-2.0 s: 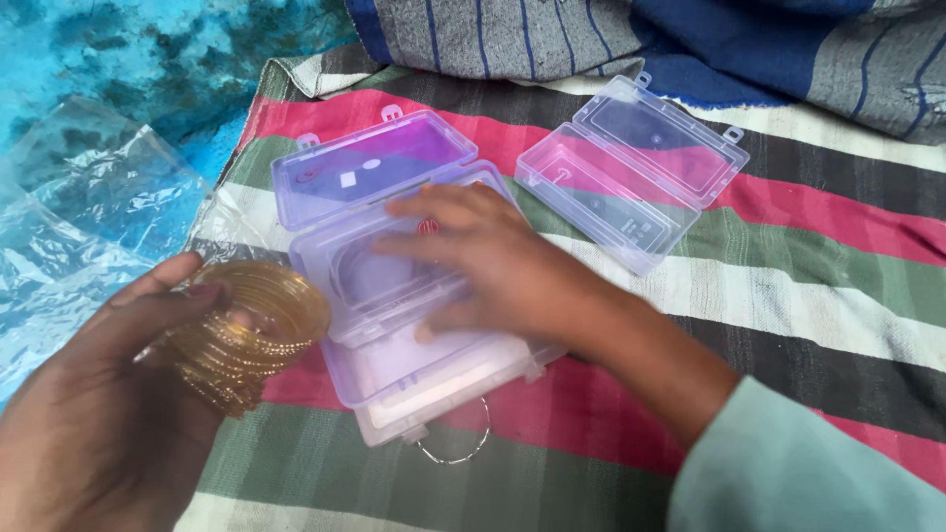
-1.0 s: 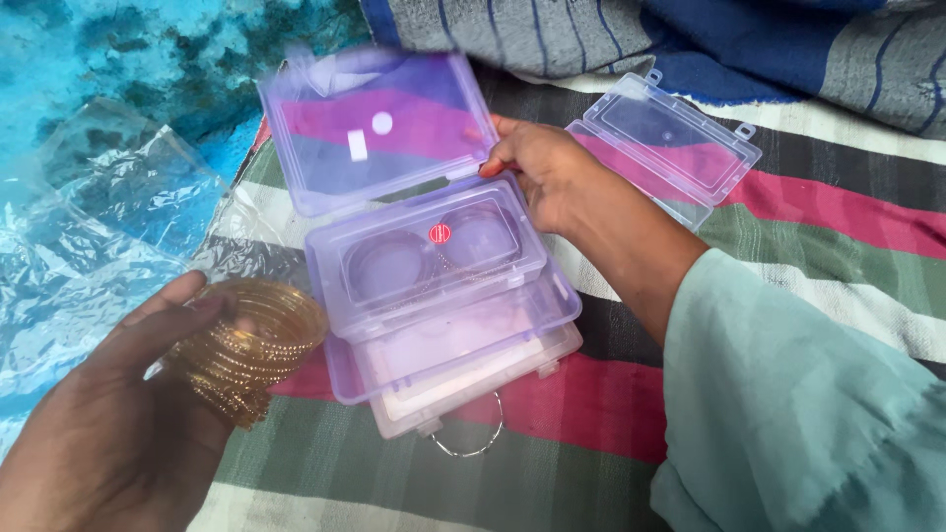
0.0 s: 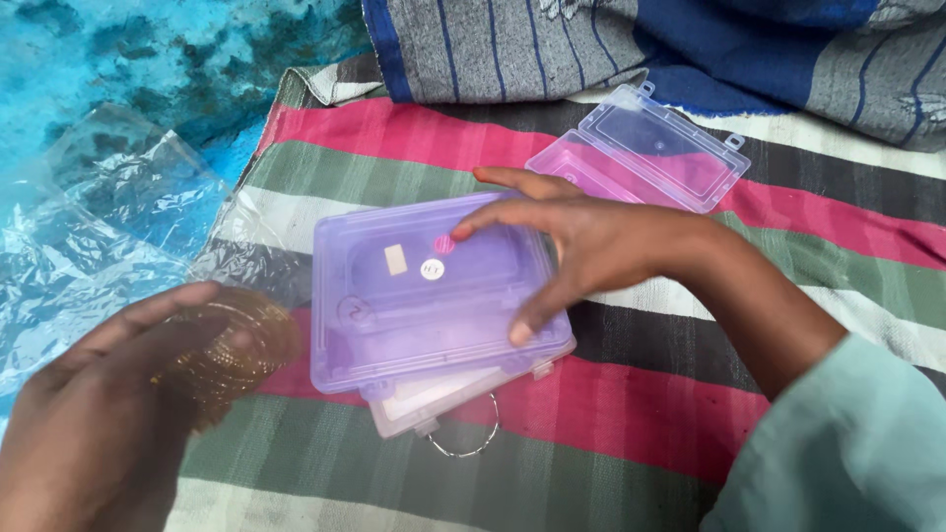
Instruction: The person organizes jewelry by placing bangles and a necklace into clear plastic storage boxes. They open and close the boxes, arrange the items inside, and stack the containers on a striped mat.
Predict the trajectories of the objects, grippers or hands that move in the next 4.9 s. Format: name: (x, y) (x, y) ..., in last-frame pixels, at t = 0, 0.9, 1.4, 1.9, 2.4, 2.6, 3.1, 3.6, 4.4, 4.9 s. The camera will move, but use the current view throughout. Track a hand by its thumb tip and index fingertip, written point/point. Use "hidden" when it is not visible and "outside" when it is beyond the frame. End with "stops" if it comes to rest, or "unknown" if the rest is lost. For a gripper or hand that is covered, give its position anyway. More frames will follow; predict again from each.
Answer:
large purple plastic box: (436, 293) (435, 292) (435, 293) (447, 294) (441, 309) (443, 309) (464, 307) (576, 224) (885, 175) (899, 158)
pale pink plastic box: (458, 384) (458, 384) (458, 384) (458, 384) (458, 384) (480, 384) (493, 383) (558, 329) (824, 241) (862, 239)
small clear box with red sticker: (430, 263) (430, 263) (430, 263) (445, 269) (429, 276) (432, 276) (451, 273) (567, 188) hidden hidden
bunch of gold bangles: (229, 349) (258, 350) (264, 355) (299, 392) (311, 409) (320, 412) (336, 419) (374, 370) (397, 373) (406, 371)
left hand: (198, 323)/(220, 295) (365, 407)/(330, 296) (382, 398)/(328, 293) (353, 424)/(328, 330) (302, 350)/(329, 337) (323, 342)/(341, 355) (343, 351)/(365, 342) (346, 333)/(346, 301) (383, 346)/(382, 309) (399, 341)/(396, 310)
right hand: (523, 349)/(453, 238) (519, 389)/(435, 276) (512, 393)/(433, 274) (541, 380)/(460, 288) (539, 262)/(517, 233) (546, 239)/(527, 292) (559, 258)/(530, 269) (699, 215)/(636, 215) outside/(893, 199) outside/(945, 192)

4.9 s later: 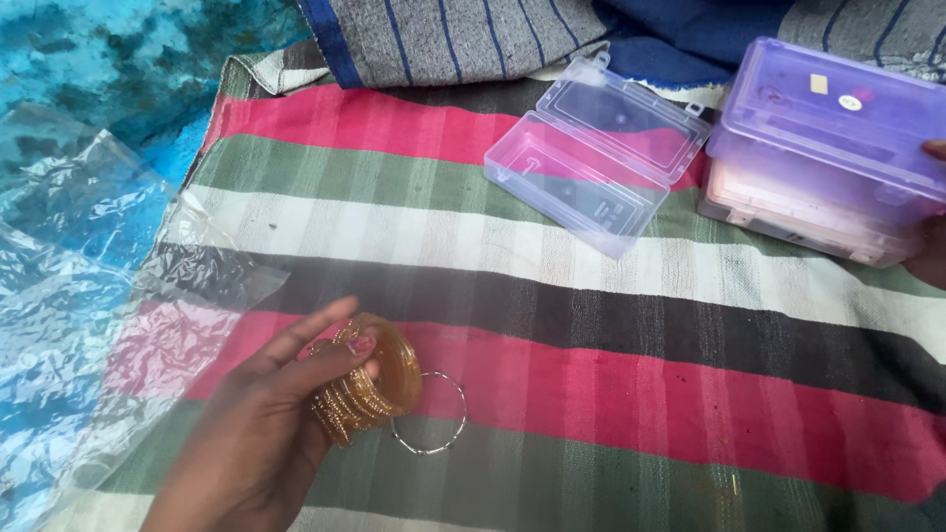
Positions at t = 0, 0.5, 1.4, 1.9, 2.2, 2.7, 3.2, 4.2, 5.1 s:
small clear hinged box: (596, 155) (596, 155) (499, 298) (491, 313) stops
bunch of gold bangles: (364, 377) (356, 366) (338, 379) (353, 363) (356, 366) (365, 383) (371, 384) (366, 378) (356, 379)
left hand: (351, 347)/(351, 313) (358, 350)/(350, 307) (323, 354)/(319, 311) (359, 344)/(366, 303) (376, 352)/(361, 309) (387, 358)/(379, 317) (394, 361)/(385, 318) (387, 363)/(377, 319) (373, 360)/(365, 319)

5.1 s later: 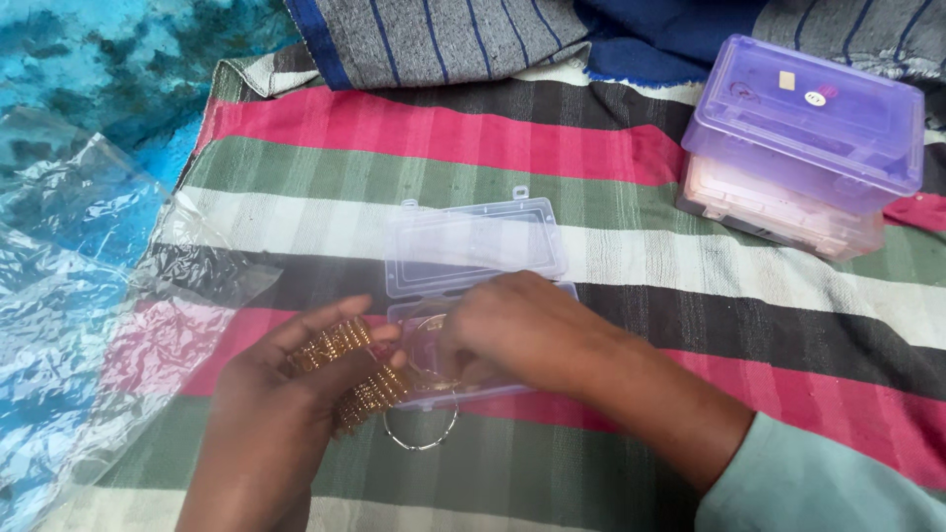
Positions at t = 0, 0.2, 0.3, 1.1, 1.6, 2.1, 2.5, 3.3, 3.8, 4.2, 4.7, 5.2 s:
bunch of gold bangles: (350, 372) (351, 375) (351, 375) (375, 365) (371, 347) (349, 384) (333, 385) (350, 380) (351, 383) (347, 383) (354, 385) (369, 367)
left hand: (368, 353)/(358, 314) (371, 353)/(362, 314) (371, 353)/(362, 314) (378, 340)/(383, 303) (396, 347)/(412, 294) (348, 356)/(366, 321) (339, 366)/(362, 337) (357, 367)/(382, 330) (357, 361)/(381, 332) (358, 361)/(379, 331) (362, 365)/(383, 337) (382, 338)/(396, 302)
right hand: (477, 376)/(460, 369) (484, 375)/(460, 364) (492, 369)/(470, 359) (493, 342)/(494, 340) (418, 360)/(407, 337) (458, 360)/(439, 337) (497, 352)/(479, 358) (524, 341)/(513, 348) (573, 336)/(557, 336) (545, 343)/(521, 344) (488, 370)/(475, 368) (428, 341)/(414, 325)

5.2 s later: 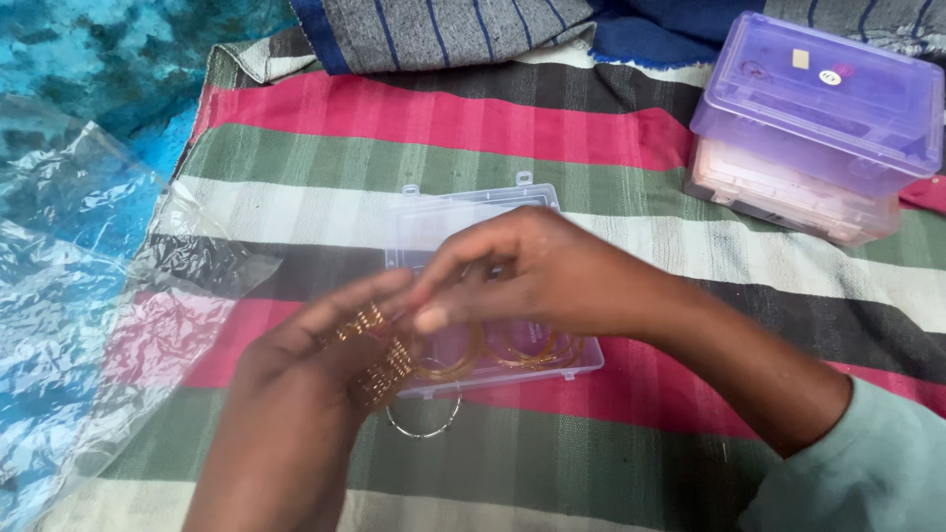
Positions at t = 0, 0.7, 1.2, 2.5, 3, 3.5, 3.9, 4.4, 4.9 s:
bunch of gold bangles: (372, 355) (379, 374) (380, 375) (392, 364) (320, 370) (349, 373) (381, 359) (378, 373) (410, 366)
left hand: (385, 326)/(399, 289) (392, 344)/(398, 295) (394, 348)/(401, 298) (397, 330)/(404, 289) (329, 324)/(326, 284) (362, 327)/(365, 289) (394, 321)/(400, 276) (390, 340)/(392, 293) (421, 329)/(436, 277)
right hand: (432, 327)/(418, 311) (529, 346)/(505, 331) (564, 360)/(540, 350) (449, 351)/(442, 337) (492, 348)/(481, 345) (460, 352)/(444, 336) (458, 339)/(456, 326) (583, 331)/(564, 321) (492, 333)/(481, 318)

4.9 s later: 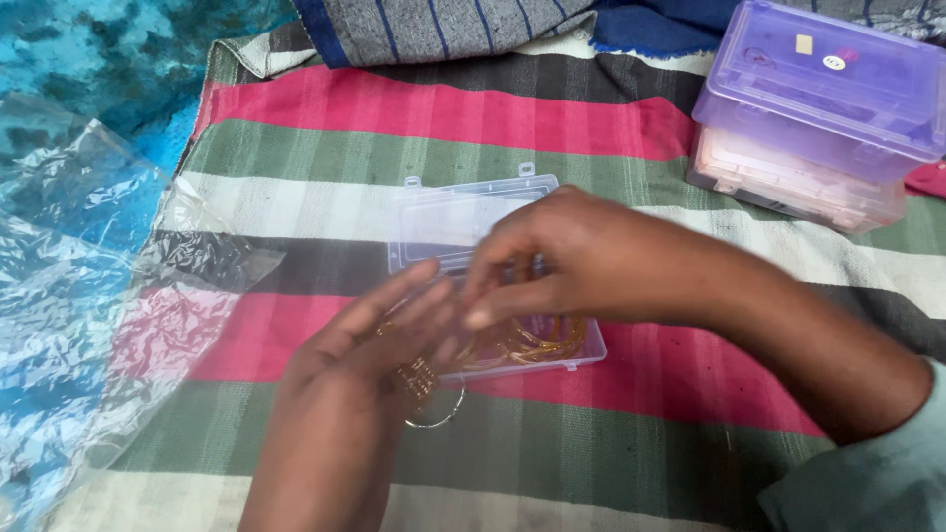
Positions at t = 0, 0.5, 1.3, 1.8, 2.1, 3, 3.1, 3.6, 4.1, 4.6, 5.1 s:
bunch of gold bangles: (405, 364) (407, 358) (355, 374) (350, 370) (353, 377) (329, 301) (351, 304) (365, 307) (424, 301) (376, 348) (373, 359)
left hand: (415, 326)/(430, 273) (401, 329)/(408, 272) (347, 336)/(354, 282) (342, 333)/(361, 274) (345, 341)/(364, 287) (392, 363)/(423, 313) (415, 364)/(435, 323) (422, 359)/(418, 355) (395, 263)/(429, 228) (375, 317)/(397, 277) (383, 324)/(404, 280)
right hand: (487, 328)/(476, 314) (453, 334)/(451, 328) (459, 350)/(440, 344) (483, 345)/(460, 334) (521, 328)/(495, 321) (490, 363)/(428, 338) (498, 358)/(450, 337) (530, 362)/(483, 345) (447, 284)/(418, 244) (510, 291)/(493, 277) (537, 316)/(507, 286)

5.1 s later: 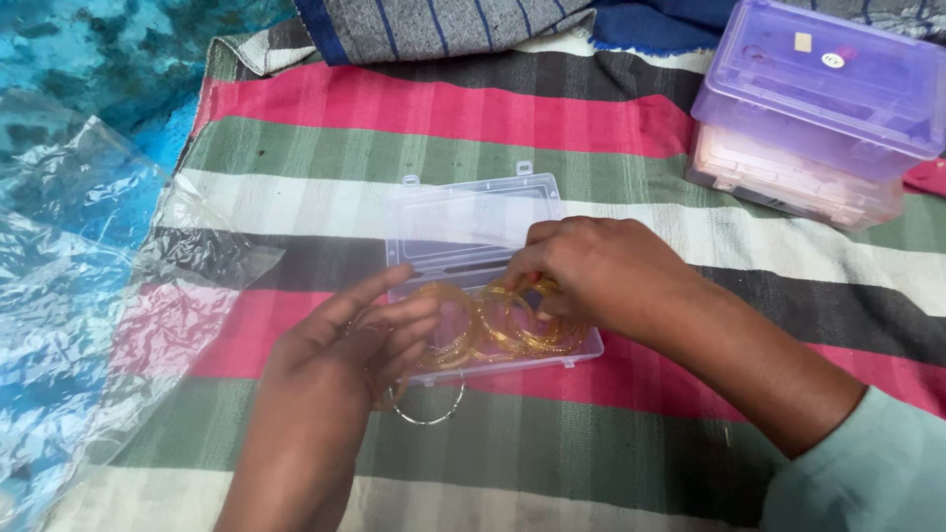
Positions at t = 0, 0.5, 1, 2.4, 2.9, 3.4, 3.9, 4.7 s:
bunch of gold bangles: (372, 358) (386, 348) (420, 334) (413, 293) (422, 289) (482, 227) (456, 319) (482, 317)
left hand: (382, 322)/(405, 278) (377, 293)/(408, 241) (430, 300)/(453, 249) (499, 324)/(470, 250) (489, 338)/(471, 263) (495, 388)/(457, 298) (482, 378)/(424, 276) (454, 362)/(449, 312)
right hand: (538, 315)/(508, 285) (456, 306)/(441, 275) (436, 342)/(435, 342) (486, 316)/(458, 285) (482, 308)/(472, 286) (525, 246)/(510, 240) (507, 329)/(483, 328) (502, 340)/(468, 313)

